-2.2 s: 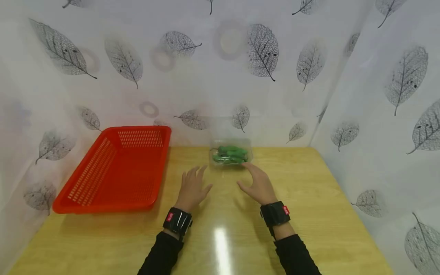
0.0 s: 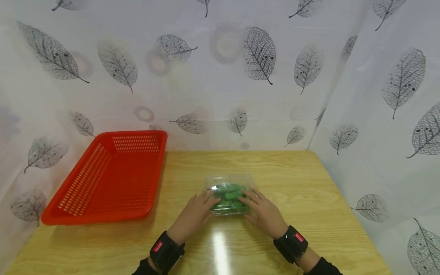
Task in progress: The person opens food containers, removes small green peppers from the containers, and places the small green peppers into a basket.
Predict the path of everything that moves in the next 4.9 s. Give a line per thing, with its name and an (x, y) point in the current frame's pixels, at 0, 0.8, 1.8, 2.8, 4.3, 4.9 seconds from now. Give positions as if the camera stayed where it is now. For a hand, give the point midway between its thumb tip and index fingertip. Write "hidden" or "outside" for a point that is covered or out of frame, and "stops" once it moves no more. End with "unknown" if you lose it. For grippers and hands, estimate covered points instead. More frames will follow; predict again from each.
left hand: (216, 208) (205, 193) (210, 217) stops
right hand: (241, 208) (215, 210) (204, 215) (206, 216) (208, 214) (208, 208)

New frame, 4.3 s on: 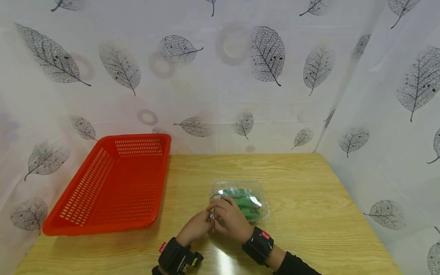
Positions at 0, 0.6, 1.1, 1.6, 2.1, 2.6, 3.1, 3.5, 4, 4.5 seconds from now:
left hand: (215, 227) (215, 225) (215, 223) (213, 218) (214, 219) (214, 220) stops
right hand: (215, 222) (216, 215) (214, 219) (210, 215) (219, 213) (230, 211) (233, 212) (239, 211) (250, 208) (252, 207)

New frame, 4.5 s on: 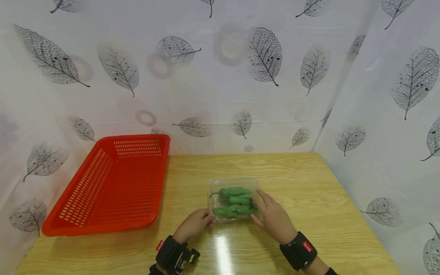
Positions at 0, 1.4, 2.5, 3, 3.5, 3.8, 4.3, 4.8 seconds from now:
right hand: (251, 206) (254, 205) (257, 181) (250, 155) (249, 163) (248, 168) (248, 171) (258, 168)

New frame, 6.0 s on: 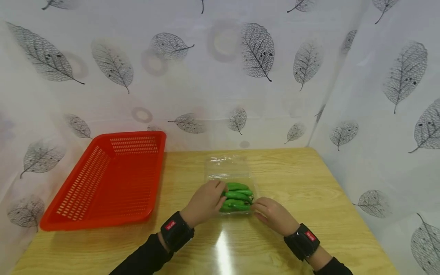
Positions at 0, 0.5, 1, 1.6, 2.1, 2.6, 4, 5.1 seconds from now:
slim small green pepper: (239, 208) (239, 208) hidden hidden hidden (213, 201) (214, 201) (227, 188)
left hand: (226, 196) (246, 204) (250, 210) (248, 208) (248, 207) (244, 209) (242, 205) (227, 188)

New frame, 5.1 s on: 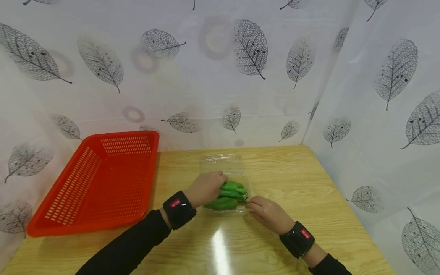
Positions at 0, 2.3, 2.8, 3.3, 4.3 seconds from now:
slim small green pepper: (221, 188) (139, 160) (140, 163) stops
left hand: (222, 188) (138, 162) (138, 165) unknown

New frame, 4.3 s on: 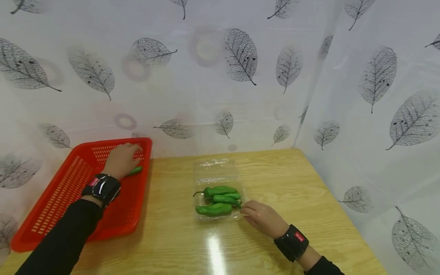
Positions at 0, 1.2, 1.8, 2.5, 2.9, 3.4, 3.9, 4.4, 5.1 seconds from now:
left hand: (139, 156) (225, 197) (232, 204) (233, 203) (232, 204) (229, 204) (232, 206) stops

